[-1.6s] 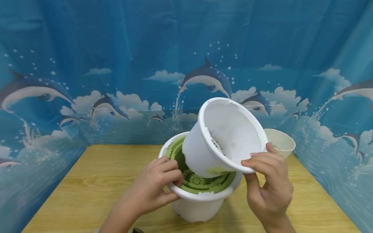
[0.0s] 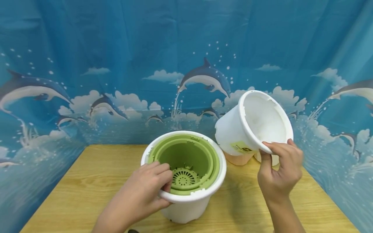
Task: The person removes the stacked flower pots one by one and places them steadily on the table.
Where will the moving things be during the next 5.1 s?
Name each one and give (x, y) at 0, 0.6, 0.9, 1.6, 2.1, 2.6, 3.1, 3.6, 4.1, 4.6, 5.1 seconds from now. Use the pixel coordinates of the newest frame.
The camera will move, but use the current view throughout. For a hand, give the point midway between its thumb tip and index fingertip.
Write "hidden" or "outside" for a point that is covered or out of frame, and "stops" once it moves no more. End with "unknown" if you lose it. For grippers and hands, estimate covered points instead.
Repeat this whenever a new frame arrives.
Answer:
small white flower pot: (254, 125) (246, 129) (241, 132) (229, 139) (223, 144) (219, 149) (218, 146) (216, 144) (211, 139) (210, 137) (211, 135)
medium green flower pot: (184, 165) (184, 165) (182, 165) (176, 167) (172, 169) (172, 170) (172, 171) (173, 171) (173, 171) (173, 173) (173, 165)
large green flower pot: (185, 192) (185, 192) (184, 193) (180, 197) (176, 201) (175, 202) (175, 202) (175, 201) (175, 202) (175, 202) (178, 195)
large white flower pot: (185, 199) (184, 199) (183, 200) (179, 204) (176, 208) (175, 208) (176, 208) (175, 209) (176, 208) (176, 209) (177, 204)
left hand: (168, 196) (168, 197) (167, 198) (162, 201) (160, 205) (159, 207) (159, 207) (159, 206) (160, 206) (163, 210) (164, 203)
right hand: (264, 144) (255, 145) (248, 146) (232, 152) (226, 155) (220, 160) (218, 164) (215, 163) (214, 161) (214, 160) (212, 165)

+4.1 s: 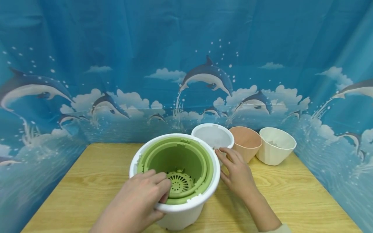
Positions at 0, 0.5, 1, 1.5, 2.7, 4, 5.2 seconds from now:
medium green flower pot: (176, 170) (176, 171) (178, 166) (180, 166) (192, 168) (198, 164) (200, 159)
large green flower pot: (177, 201) (177, 203) (180, 195) (182, 196) (188, 197) (190, 195) (190, 195)
large white flower pot: (178, 208) (178, 209) (179, 204) (180, 204) (190, 205) stops
left hand: (162, 206) (165, 210) (166, 202) (169, 201) (171, 198) stops
right hand: (216, 161) (216, 160) (214, 164) (197, 187) (198, 196) (205, 179) (212, 176)

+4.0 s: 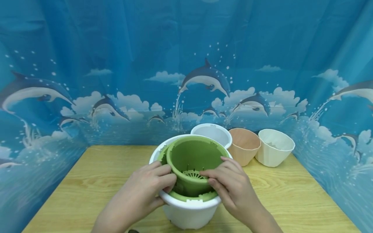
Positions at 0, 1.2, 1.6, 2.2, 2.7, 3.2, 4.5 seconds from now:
medium green flower pot: (197, 165) (199, 161) (203, 157) (208, 150) (218, 143) (227, 138) (251, 130)
right hand: (204, 180) (211, 177) (217, 175) (229, 170) (240, 165) (252, 163) (270, 151)

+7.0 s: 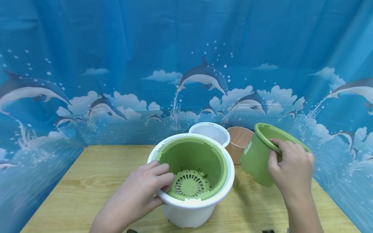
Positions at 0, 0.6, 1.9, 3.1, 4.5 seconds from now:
medium green flower pot: (269, 153) (269, 162) (270, 169) stops
right hand: (272, 145) (262, 151) (250, 162) (244, 153) (197, 196)

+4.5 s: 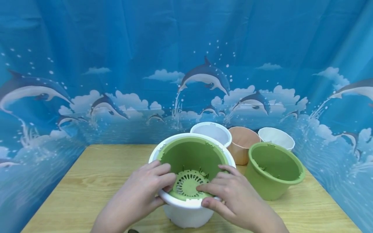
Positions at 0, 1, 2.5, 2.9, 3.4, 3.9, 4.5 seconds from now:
left hand: (168, 196) (171, 205) (171, 205) (170, 206) (169, 206) (172, 203) (171, 203)
right hand: (198, 196) (198, 198) (199, 192) (201, 189) (201, 186) (200, 191) (196, 189)

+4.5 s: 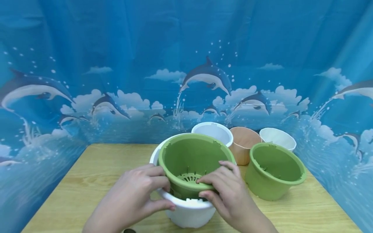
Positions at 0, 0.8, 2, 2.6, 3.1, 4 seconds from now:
large green flower pot: (196, 166) (198, 165) (205, 147) (220, 133) (240, 126) (242, 143)
large white flower pot: (192, 206) (192, 206) (187, 200) (180, 184) (172, 175) (153, 166)
left hand: (173, 203) (177, 203) (177, 206) (178, 207) (175, 205) (164, 189)
right hand: (199, 189) (205, 184) (228, 175) (251, 171) (273, 166) (258, 156)

